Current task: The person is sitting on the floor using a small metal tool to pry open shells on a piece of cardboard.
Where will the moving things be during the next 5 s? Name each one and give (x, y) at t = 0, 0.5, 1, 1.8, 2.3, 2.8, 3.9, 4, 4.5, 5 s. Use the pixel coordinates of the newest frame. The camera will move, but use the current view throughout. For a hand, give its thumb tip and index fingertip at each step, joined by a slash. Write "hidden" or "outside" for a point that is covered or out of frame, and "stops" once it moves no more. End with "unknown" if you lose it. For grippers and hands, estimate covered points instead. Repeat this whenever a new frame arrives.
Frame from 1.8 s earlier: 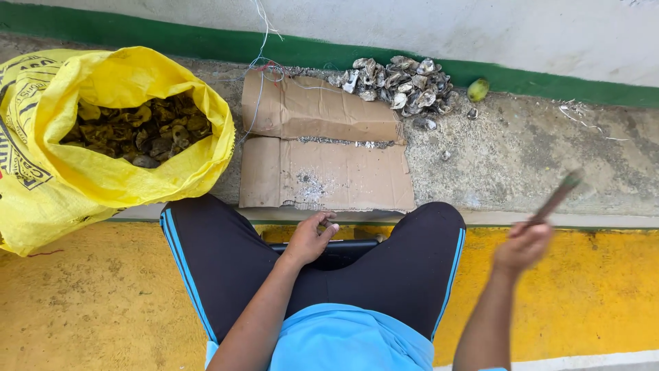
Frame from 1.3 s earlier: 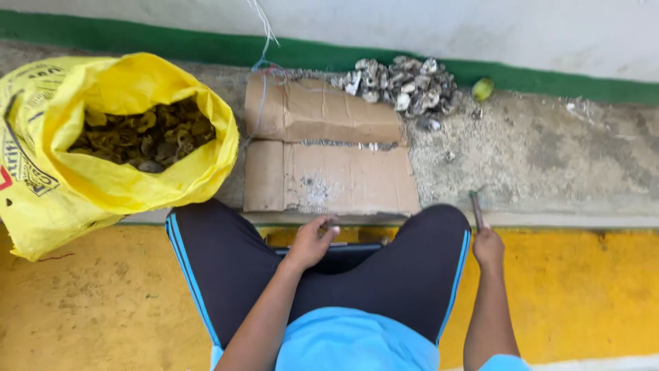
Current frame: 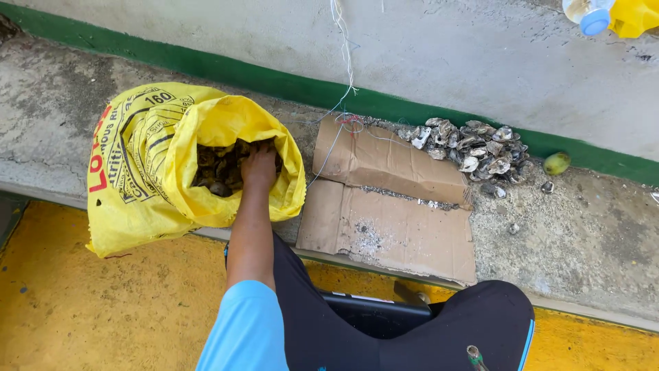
ribbed metal rod tool with spike and green binding: hidden hidden (469, 367) outside outside (398, 255) (454, 269) (451, 281) (449, 294) (446, 306)
dark grey oyster shell half: hidden hidden (288, 198) (337, 236) (331, 240) (374, 262) (377, 243) (378, 243) (382, 248) (383, 253)
white oyster shell half: hidden hidden (301, 197) (352, 234) (352, 235) (379, 255) (373, 239) (375, 239) (374, 251) (373, 260)
left hand: (271, 163)/(275, 146) (263, 173)/(271, 156) (286, 202)/(292, 185) (332, 235)/(343, 228) (325, 228)/(336, 239) (359, 242)/(378, 252) (366, 238)/(385, 247) (367, 241)/(385, 247) (379, 258)/(388, 252) (375, 265)/(384, 258)

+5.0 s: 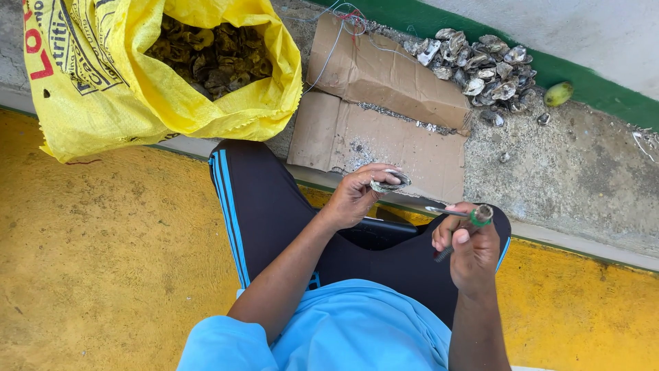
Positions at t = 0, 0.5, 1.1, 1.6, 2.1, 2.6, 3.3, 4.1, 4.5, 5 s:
ribbed metal rod tool with spike and green binding: (465, 229) (429, 217) (420, 215) (420, 225) (423, 222) (409, 222) (409, 226) (413, 227) (409, 233) (416, 228)
dark grey oyster shell half: (394, 178) (393, 181) (391, 183) (386, 185) (385, 186) (379, 181) (376, 186) (377, 190) (373, 194) (386, 186)
white oyster shell half: (383, 185) (378, 182) (379, 184) (375, 185) (374, 185) (369, 180) (366, 183) (368, 186) (371, 189) (376, 177)
left hand: (384, 191)/(396, 184) (378, 181)/(388, 184) (374, 186)/(386, 183) (373, 186)/(385, 184) (373, 186)/(385, 184) (365, 183)/(378, 179) (365, 184)/(377, 185) (367, 187)/(379, 189) (367, 191)/(379, 190) (378, 184)/(386, 182)
right hand: (459, 231)/(452, 209) (408, 203)/(408, 196) (398, 199)/(399, 196) (395, 195)/(394, 196) (396, 194)/(394, 196) (384, 193)/(385, 193) (387, 190)/(386, 195) (388, 192)/(388, 197) (382, 199)/(384, 203) (402, 190)/(402, 191)

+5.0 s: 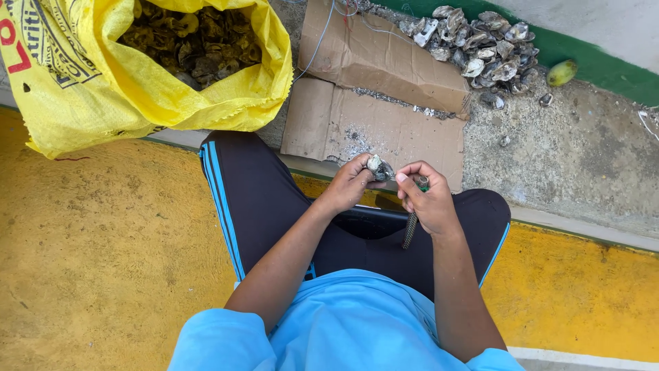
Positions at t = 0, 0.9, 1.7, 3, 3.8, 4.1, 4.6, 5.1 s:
ribbed metal rod tool with spike and green binding: (414, 214) (415, 197) (413, 185) (397, 199) (376, 170) (369, 175) (389, 169) (393, 172)
dark grey oyster shell half: (383, 172) (387, 169) (378, 159) (352, 131) (336, 125) stops
white oyster shell half: (374, 163) (358, 131) (346, 106) stops
left hand: (375, 170)/(383, 168) (365, 159)/(365, 130) (375, 161)/(373, 155) (347, 138)/(341, 132) (332, 128)/(325, 129) stops
right hand: (399, 176)/(399, 177) (396, 180)/(401, 178) (395, 172)/(402, 167) (385, 187)/(385, 179) (375, 182)/(383, 178) (370, 184)/(375, 184) (396, 169)/(389, 183) (401, 176)/(395, 187)

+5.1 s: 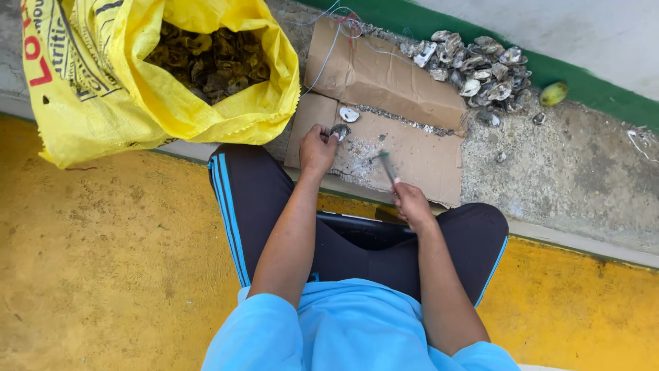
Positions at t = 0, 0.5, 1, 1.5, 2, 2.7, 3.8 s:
ribbed metal rod tool with spike and green binding: (392, 179) (393, 179) (391, 180) (410, 170) (401, 172) (412, 177) (382, 181)
dark grey oyster shell half: (339, 133) (353, 158) stops
left hand: (336, 136)/(329, 137) (346, 158)/(347, 152) (355, 173)/(357, 152) (358, 170)/(355, 153) (358, 169)/(351, 155) stops
right hand: (400, 183)/(393, 193) (394, 196)/(390, 199) (391, 195)/(392, 193) (402, 190)/(399, 185) (397, 191)/(396, 183) stops

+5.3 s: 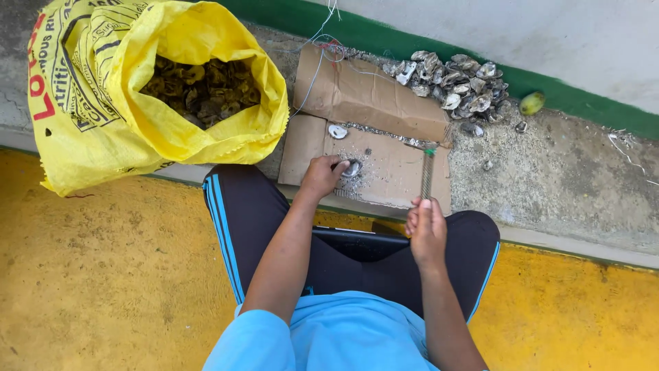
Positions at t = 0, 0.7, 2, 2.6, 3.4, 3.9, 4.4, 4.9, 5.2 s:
ribbed metal rod tool with spike and green binding: (426, 181) (449, 211) (376, 187) (369, 185) (412, 174) (383, 182) (377, 190) (370, 188) (367, 187)
dark grey oyster shell half: (350, 168) (385, 163) (377, 53) stops
white oyster shell half: (338, 131) (338, 131) (338, 169) (341, 176) (339, 179) (340, 184) (338, 177) stops
left hand: (348, 165)/(344, 168) (378, 173)/(373, 182) (336, 168)/(336, 156) (347, 181)/(338, 171) (345, 184)/(337, 175) (343, 187)/(336, 178) (344, 184)/(335, 169) stops
right hand: (426, 200)/(412, 204) (447, 231)/(434, 233) (379, 207)/(378, 205) (372, 202)/(378, 193) (396, 198)/(408, 185) (382, 204)/(390, 192) (388, 204)/(374, 206) (381, 208)/(374, 210) (379, 209)/(379, 206)

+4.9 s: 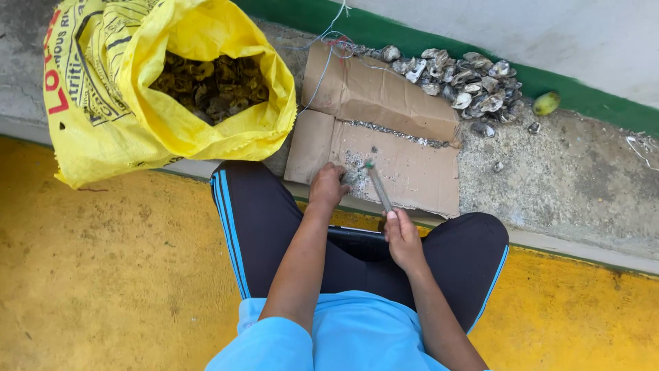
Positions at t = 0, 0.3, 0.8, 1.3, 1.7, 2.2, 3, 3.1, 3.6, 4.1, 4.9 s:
ribbed metal rod tool with spike and green binding: (380, 192) (377, 190) (371, 194) (402, 180) (378, 191) (369, 199) (455, 208) (467, 218) (484, 214) outside (571, 210)
white oyster shell half: (346, 178) (346, 175) (347, 175) (350, 165) (348, 177) (346, 182) (397, 147) (404, 142) (461, 76) stops
left hand: (349, 187)/(345, 171) (350, 186)/(346, 170) (349, 186)/(345, 169) (349, 186)/(344, 172) (348, 186)/(346, 171) (350, 190)/(346, 175) (363, 206)/(353, 190) (410, 167)/(392, 143) (367, 216)/(363, 199) (371, 219)/(366, 208) (364, 210)/(359, 199)
right hand: (390, 212)/(382, 214) (388, 214)/(388, 210) (390, 213)/(388, 210) (395, 210)/(395, 211) (389, 210)/(391, 208) (394, 211)/(390, 207) (474, 238)/(453, 232) (479, 247)/(459, 240) (482, 243)/(476, 240) outside (556, 227)/(554, 231)

